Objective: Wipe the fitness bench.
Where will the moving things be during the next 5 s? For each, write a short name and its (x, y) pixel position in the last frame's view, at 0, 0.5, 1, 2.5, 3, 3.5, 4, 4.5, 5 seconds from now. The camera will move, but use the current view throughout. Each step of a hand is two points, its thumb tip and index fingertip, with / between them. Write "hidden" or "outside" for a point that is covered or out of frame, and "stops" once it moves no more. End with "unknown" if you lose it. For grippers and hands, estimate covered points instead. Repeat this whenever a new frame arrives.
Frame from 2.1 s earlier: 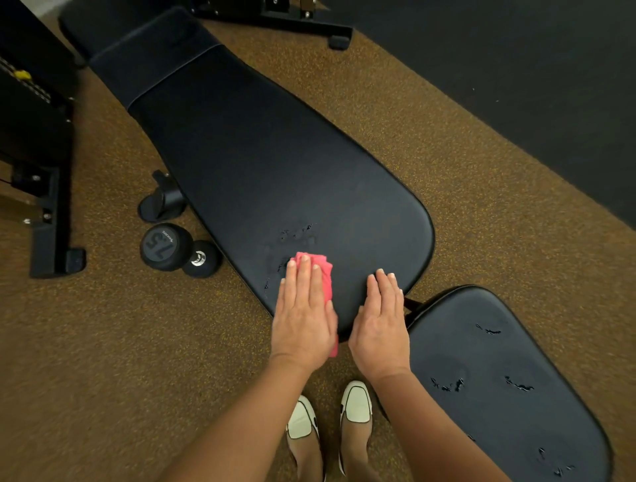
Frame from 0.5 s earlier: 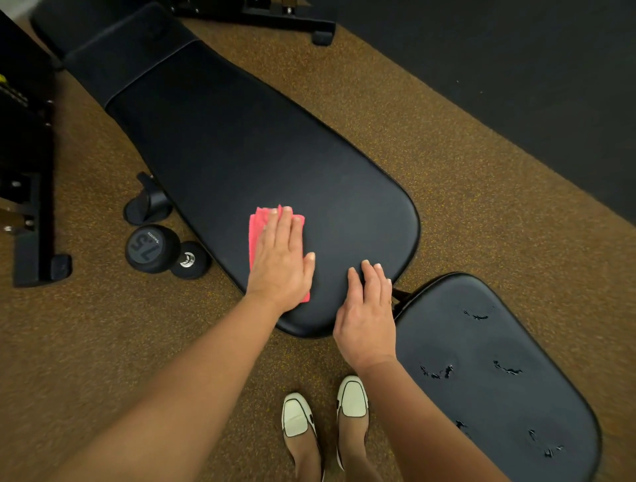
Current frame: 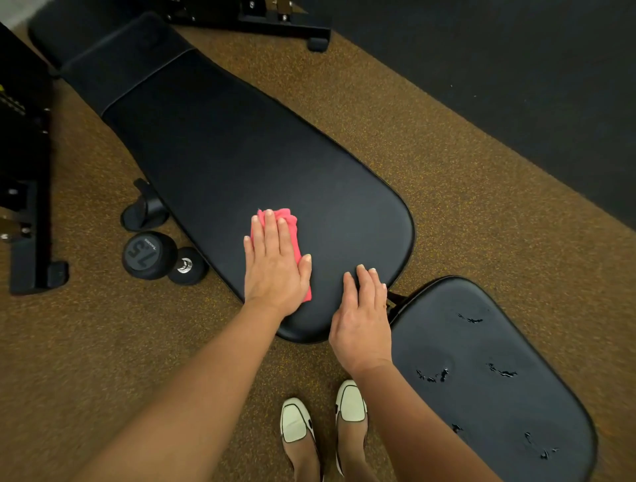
pink cleaning cloth: (281, 250) (295, 278) (306, 292) (374, 304) (447, 330) (461, 322) (459, 322) (474, 324) (487, 335)
left hand: (305, 255)/(277, 218) (307, 291)/(301, 246) (324, 311)/(319, 270) (344, 317)/(355, 314) (409, 354)/(417, 345) (417, 344)/(418, 313) (412, 343)/(411, 310) (402, 344)/(411, 314) (403, 345)/(412, 315)
right hand: (346, 305)/(352, 280) (346, 305)/(354, 280) (347, 305)/(353, 282) (366, 308)/(369, 281) (459, 321)/(453, 304) (429, 323)/(450, 295) (427, 325)/(449, 297) (441, 329)/(465, 301) (452, 336)/(482, 313)

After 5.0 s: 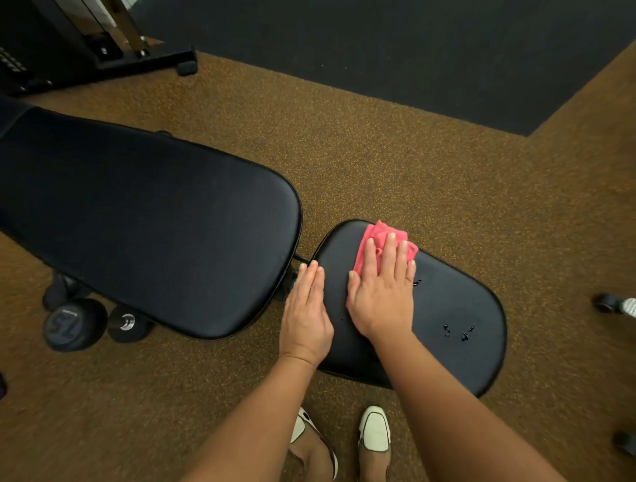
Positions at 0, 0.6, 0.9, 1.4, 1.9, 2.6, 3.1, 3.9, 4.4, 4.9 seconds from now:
pink cleaning cloth: (384, 258) (393, 272) (384, 267) (360, 271) (339, 277) (346, 278) (351, 288) (321, 308) (309, 313) (317, 316)
left hand: (318, 298)/(319, 269) (319, 295)/(317, 269) (319, 294)/(316, 269) (320, 293)/(313, 270) (307, 298)/(306, 271) (301, 312)/(298, 287) (299, 325)/(296, 295) (290, 333)/(290, 303) (283, 340)/(283, 312) (313, 326)/(308, 307)
right hand: (355, 272)/(375, 242) (361, 289)/(383, 259) (361, 281)/(373, 243) (346, 291)/(346, 254) (329, 305)/(320, 268) (323, 302)/(329, 264) (327, 316)/(337, 278) (303, 338)/(305, 296) (301, 351)/(292, 317) (314, 348)/(313, 317)

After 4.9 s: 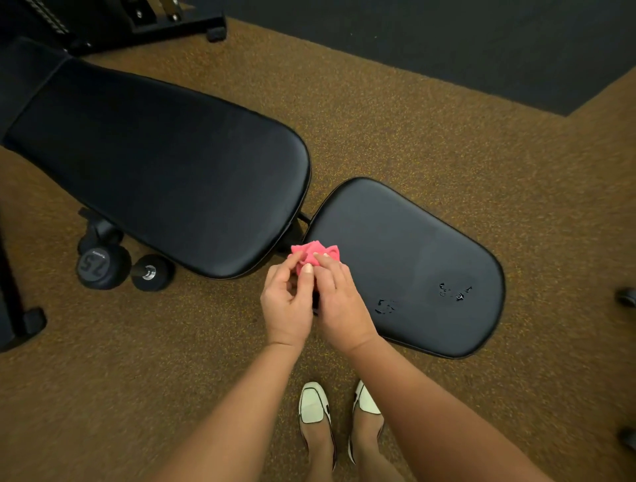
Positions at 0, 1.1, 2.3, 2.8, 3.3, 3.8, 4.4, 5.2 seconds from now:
pink cleaning cloth: (315, 260) (392, 290) (410, 298) (416, 318) (403, 312) (385, 301) (408, 298) (418, 279)
left hand: (309, 265)/(307, 250) (379, 252)/(380, 249) (374, 271)/(384, 251) (393, 304)/(397, 272) (369, 311)/(381, 290) (417, 330)/(425, 285) (440, 322)/(437, 271) (447, 300)/(450, 254)
right hand: (310, 293)/(311, 263) (424, 266)/(420, 246) (436, 292)/(444, 265) (444, 315)/(437, 293) (452, 314)/(447, 287) (435, 300)/(432, 279) (472, 311)/(484, 291) (469, 314)/(484, 293)

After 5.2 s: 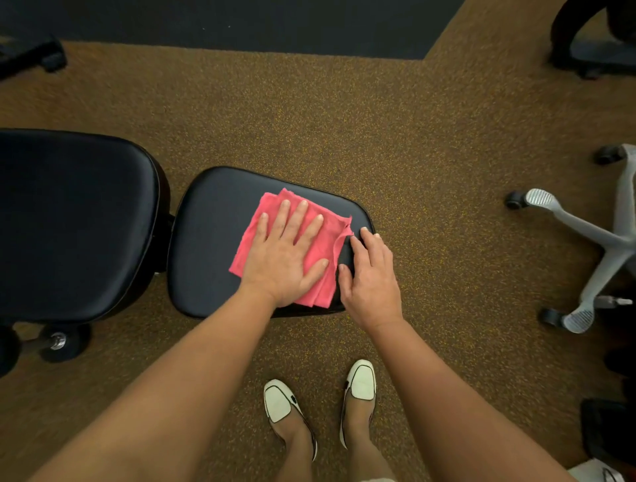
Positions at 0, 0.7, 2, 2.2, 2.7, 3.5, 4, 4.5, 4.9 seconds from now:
pink cleaning cloth: (292, 248) (302, 237) (325, 228) (326, 230) (332, 246) (330, 277) (328, 276) (321, 270) (321, 273)
left hand: (323, 259)/(315, 215) (333, 244)/(310, 201) (354, 249)/(358, 212) (356, 247)/(356, 207) (368, 261)/(357, 216) (360, 309)/(364, 267) (360, 307)/(362, 261) (355, 297)/(350, 243) (351, 304)/(326, 248)
right hand: (344, 264)/(356, 240) (347, 265)/(355, 242) (346, 273)/(363, 243) (348, 278)/(367, 241) (384, 274)/(377, 243) (380, 279)/(375, 274) (378, 278)/(377, 268) (351, 271)/(354, 239) (332, 282)/(339, 239)

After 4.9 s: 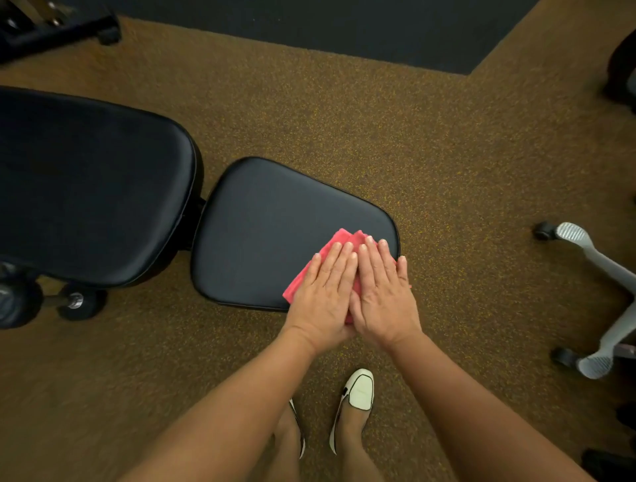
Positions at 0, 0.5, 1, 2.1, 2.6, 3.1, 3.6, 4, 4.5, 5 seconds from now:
pink cleaning cloth: (340, 275) (347, 279) (339, 276) (284, 280) (248, 274) (82, 285) outside outside hidden hidden
left hand: (365, 311)/(348, 251) (305, 340)/(312, 298) (288, 319)/(296, 308) (225, 320)/(230, 318) (192, 314)/(198, 306) (54, 254)/(63, 239) outside unknown
right hand: (350, 287)/(363, 245) (320, 299)/(331, 259) (307, 322)/(293, 280) (274, 320)/(230, 297) (225, 309)/(195, 283) (62, 259)/(48, 237) outside outside unknown

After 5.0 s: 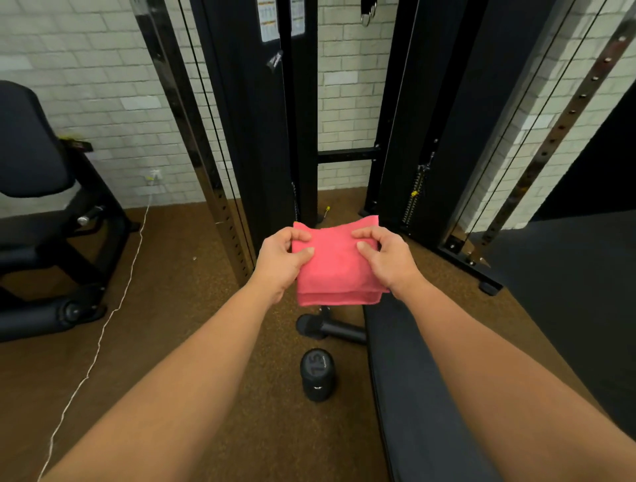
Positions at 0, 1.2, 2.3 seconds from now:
pink cleaning cloth: (337, 262) (317, 270) (317, 362)
left hand: (311, 250)/(311, 239) (302, 275)/(299, 245) (302, 370)/(305, 344)
right hand: (360, 244)/(351, 234) (330, 263)/(332, 247) (333, 366)/(327, 343)

